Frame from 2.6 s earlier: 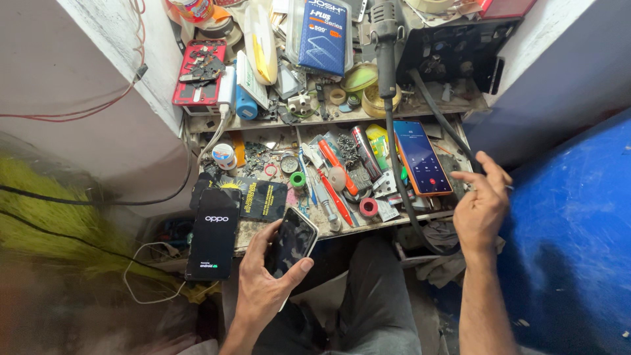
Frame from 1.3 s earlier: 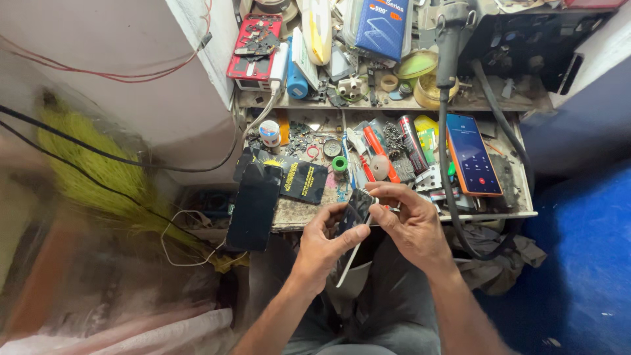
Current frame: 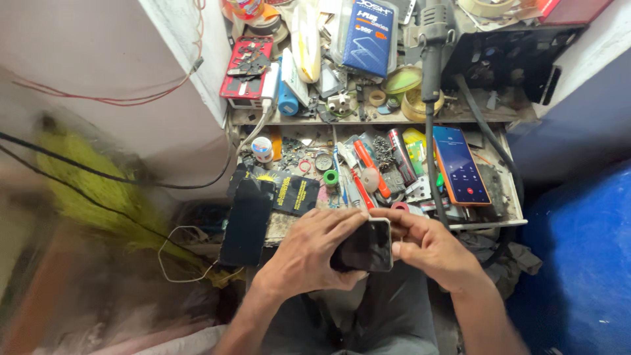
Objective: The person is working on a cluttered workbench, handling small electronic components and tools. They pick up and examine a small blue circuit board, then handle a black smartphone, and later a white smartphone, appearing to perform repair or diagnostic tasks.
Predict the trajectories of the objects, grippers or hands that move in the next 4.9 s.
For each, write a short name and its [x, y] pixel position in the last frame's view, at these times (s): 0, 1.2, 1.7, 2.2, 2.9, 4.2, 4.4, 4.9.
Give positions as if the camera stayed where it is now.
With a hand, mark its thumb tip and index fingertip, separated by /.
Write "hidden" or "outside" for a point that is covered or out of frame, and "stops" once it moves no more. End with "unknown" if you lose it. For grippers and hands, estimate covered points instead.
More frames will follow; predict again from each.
black smartphone body: [365, 247] [326, 205] [325, 210] [334, 213] [341, 222] [332, 242] [325, 234] [304, 222]
white phone back cover: hidden hidden hidden hidden hidden hidden [341, 250] [358, 195]
left hand: [359, 273]/[364, 213] [356, 227]/[304, 183] [350, 243]/[301, 186] [355, 250]/[300, 185] [355, 261]/[305, 191] [321, 285]/[318, 202] [314, 271]/[319, 209] [291, 239]/[309, 209]
right hand: [391, 250]/[371, 216] [353, 253]/[364, 229] [365, 236]/[362, 203] [357, 214]/[352, 185] [361, 214]/[351, 200] [369, 233]/[353, 211] [367, 220]/[355, 203] [381, 163]/[376, 148]

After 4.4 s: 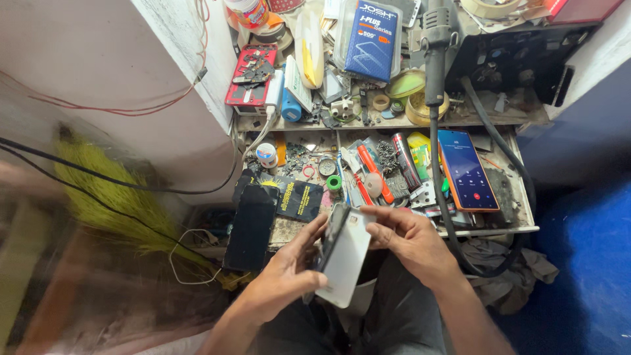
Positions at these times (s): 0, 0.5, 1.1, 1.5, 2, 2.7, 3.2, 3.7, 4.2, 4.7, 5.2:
black smartphone body: [330, 242] [310, 229] [302, 231] [305, 242] [309, 243] [307, 240] [300, 241] [300, 252] [307, 250] [311, 252] [308, 255]
white phone back cover: [346, 258] [364, 202] [357, 180] stops
white and black phone battery: hidden [312, 236] [304, 240] [308, 250] [311, 251] [310, 256] [310, 251] [389, 218] [388, 203] [386, 248] [389, 253]
left hand: [318, 280]/[324, 217] [296, 246]/[315, 216] [293, 251]/[306, 209] [290, 250]/[308, 220] [285, 247]/[314, 223] [286, 252]/[305, 229] [275, 253]/[304, 240] [275, 246]/[310, 230] [275, 244]/[315, 232] [297, 251]/[317, 235] [303, 257]/[313, 239]
right hand: [373, 228]/[362, 211] [388, 170]/[383, 154] [378, 148]/[384, 134] [375, 232]/[376, 220] [327, 277]/[323, 257] [326, 282]/[312, 258] [323, 279]/[317, 269] [400, 220]/[407, 199] [397, 209]/[396, 192] [395, 254]/[393, 244] [396, 259]/[392, 253]

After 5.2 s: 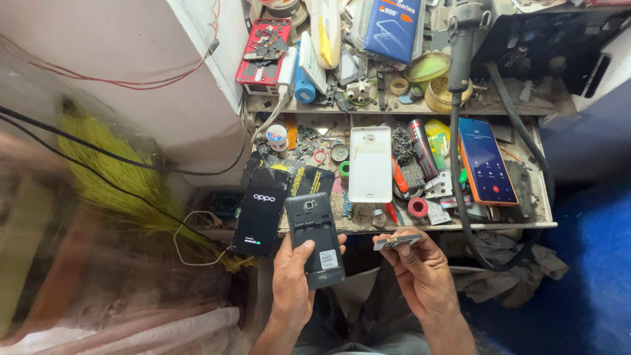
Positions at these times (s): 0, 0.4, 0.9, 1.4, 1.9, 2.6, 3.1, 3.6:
black smartphone body: [314, 240] [321, 239] [317, 211] [326, 203] stops
white and black phone battery: [397, 241] [411, 254] [409, 271] [404, 273] [402, 272] [387, 269] [386, 277] [351, 296]
left hand: [309, 241]/[320, 224] [314, 243]/[307, 216] [319, 225]/[288, 194] [327, 213]/[303, 190] [285, 259]/[279, 245] [375, 283]/[370, 266] [374, 292]/[373, 271] [335, 286]/[339, 275]
right hand: [405, 247]/[401, 240] [419, 251]/[410, 244] [410, 271]/[405, 267] [406, 274]/[398, 266] [404, 275]/[391, 264] [398, 269]/[383, 272] [395, 276]/[377, 284] [389, 277]/[377, 269]

